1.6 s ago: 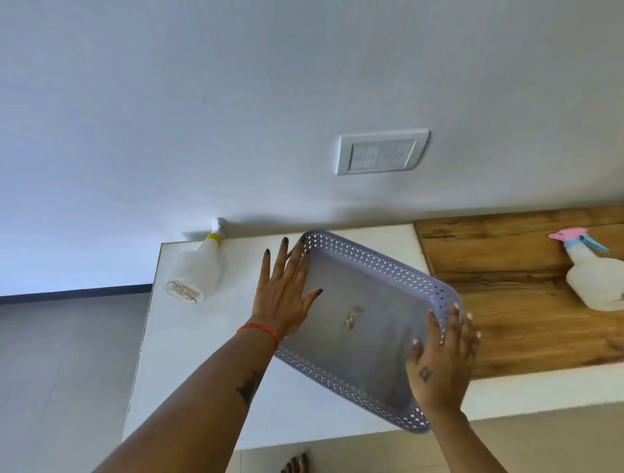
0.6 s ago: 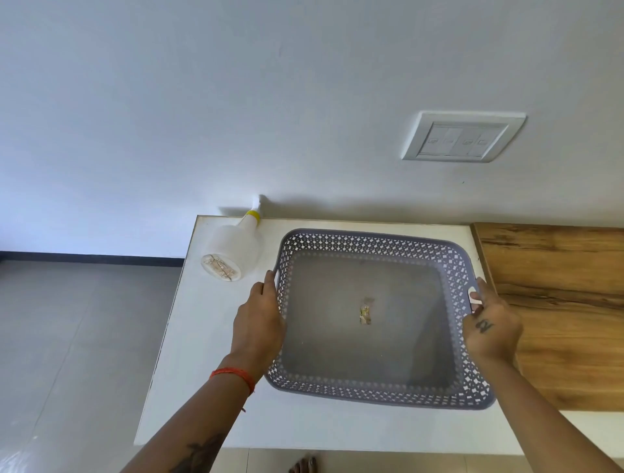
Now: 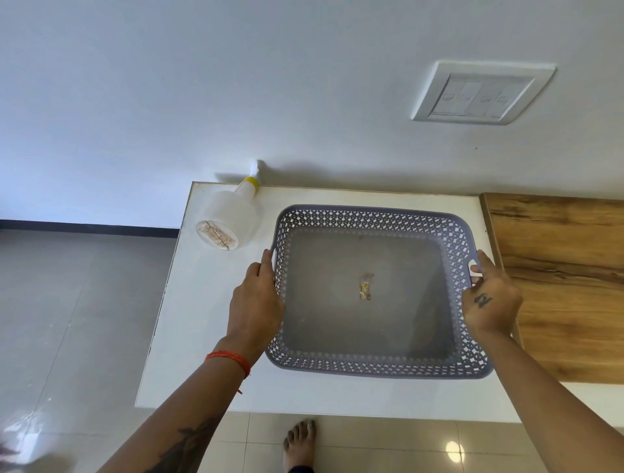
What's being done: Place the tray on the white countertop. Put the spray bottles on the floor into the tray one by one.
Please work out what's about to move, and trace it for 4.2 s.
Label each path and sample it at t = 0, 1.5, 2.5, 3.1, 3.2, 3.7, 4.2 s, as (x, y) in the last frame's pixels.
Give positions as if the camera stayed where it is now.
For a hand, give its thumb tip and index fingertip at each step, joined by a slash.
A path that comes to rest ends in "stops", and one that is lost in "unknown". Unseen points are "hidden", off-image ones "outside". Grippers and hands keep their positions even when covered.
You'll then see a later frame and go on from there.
white spray bottle with yellow nozzle and collar: (230, 215) (267, 179) (315, 233) (308, 235) stops
left hand: (275, 284)/(267, 245) (284, 213)/(207, 163) (307, 250)/(295, 221) (365, 267)/(363, 246) (415, 269)/(414, 246) outside outside
right hand: (474, 286)/(484, 254) (241, 122)/(263, 134) (294, 237)/(308, 214) (381, 250)/(385, 206) (419, 249)/(427, 209) outside outside

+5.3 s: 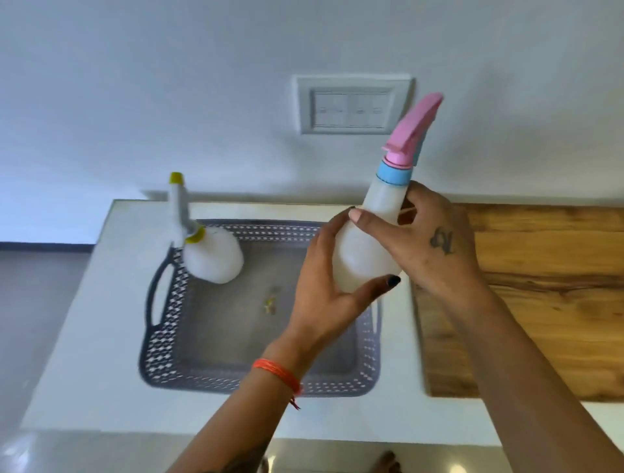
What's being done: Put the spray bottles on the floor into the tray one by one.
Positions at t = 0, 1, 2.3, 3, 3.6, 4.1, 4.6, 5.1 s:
spray bottle with pink head and blue collar: (372, 234) (274, 248) hidden hidden hidden hidden (270, 249) (270, 249)
spray bottle with blue nozzle and yellow trigger: outside outside outside outside outside outside outside (356, 281)
left hand: (398, 277)/(357, 208) (290, 310)/(248, 256) outside outside outside outside outside (355, 319)/(324, 281)
right hand: (352, 204)/(379, 189) (254, 256)/(264, 228) outside outside outside outside outside (342, 267)/(385, 243)

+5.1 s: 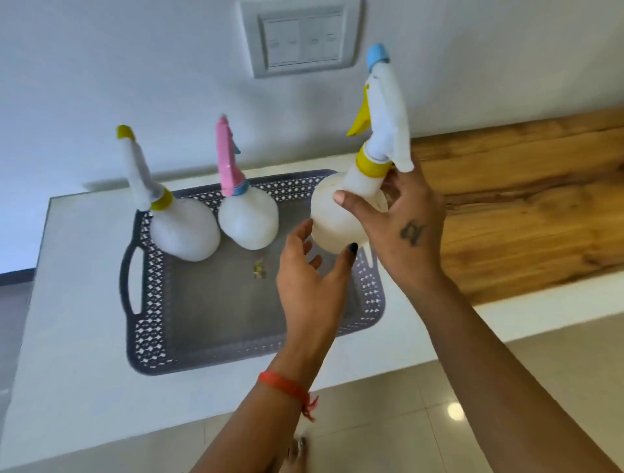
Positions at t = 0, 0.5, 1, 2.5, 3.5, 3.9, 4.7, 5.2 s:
spray bottle with blue nozzle and yellow trigger: (351, 200) (315, 201) stops
left hand: (356, 243)/(315, 217) (320, 236)/(290, 205) (376, 261)/(366, 233) outside outside outside outside outside
right hand: (334, 187)/(371, 158) (296, 191)/(326, 171) (403, 246)/(422, 207) outside outside outside outside outside

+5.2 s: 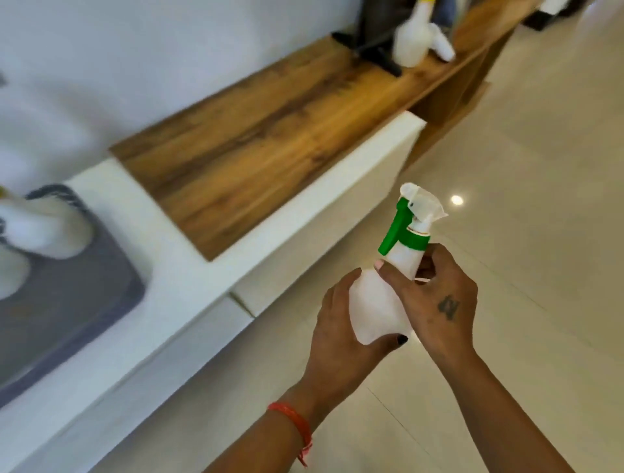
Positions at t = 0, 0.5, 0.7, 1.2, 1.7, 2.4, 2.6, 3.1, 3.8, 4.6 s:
spray bottle with green trigger: (383, 293) (70, 229) (27, 248) (70, 275) (75, 273) stops
left hand: (415, 334)/(377, 276) (94, 261)/(26, 223) (47, 280)/outside (72, 305)/(34, 281) (21, 334)/outside outside outside unknown
right hand: (375, 261)/(403, 249) (2, 214)/(28, 171) outside (34, 286)/(29, 246) (79, 284)/(68, 267) outside outside unknown

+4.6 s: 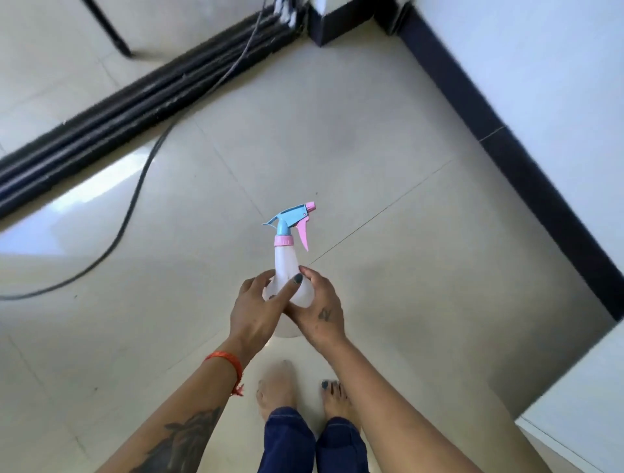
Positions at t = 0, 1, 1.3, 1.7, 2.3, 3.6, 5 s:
spray bottle with blue head and pink trigger: (290, 283) outside hidden outside outside hidden hidden
left hand: (296, 275)/(278, 268) outside unknown
right hand: (272, 297)/(299, 266) outside unknown

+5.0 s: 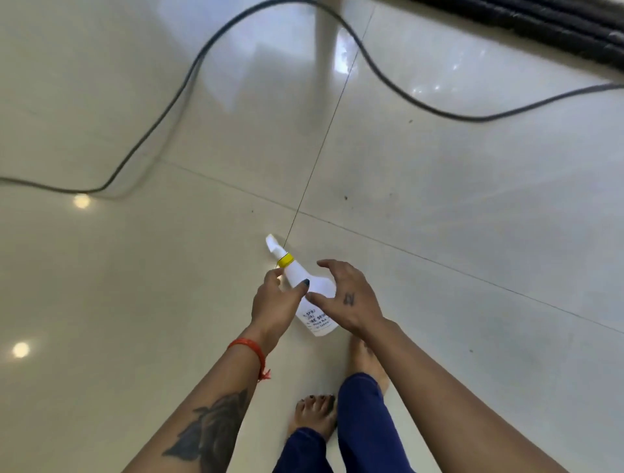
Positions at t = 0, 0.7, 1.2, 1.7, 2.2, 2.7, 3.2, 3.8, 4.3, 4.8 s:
printed spray bottle with yellow trigger: (310, 295) (381, 268) hidden hidden hidden hidden hidden hidden hidden hidden
left hand: (306, 278)/(283, 265) (384, 285)/(356, 260) unknown
right hand: (308, 292)/(319, 260) (351, 302)/(389, 251) outside unknown

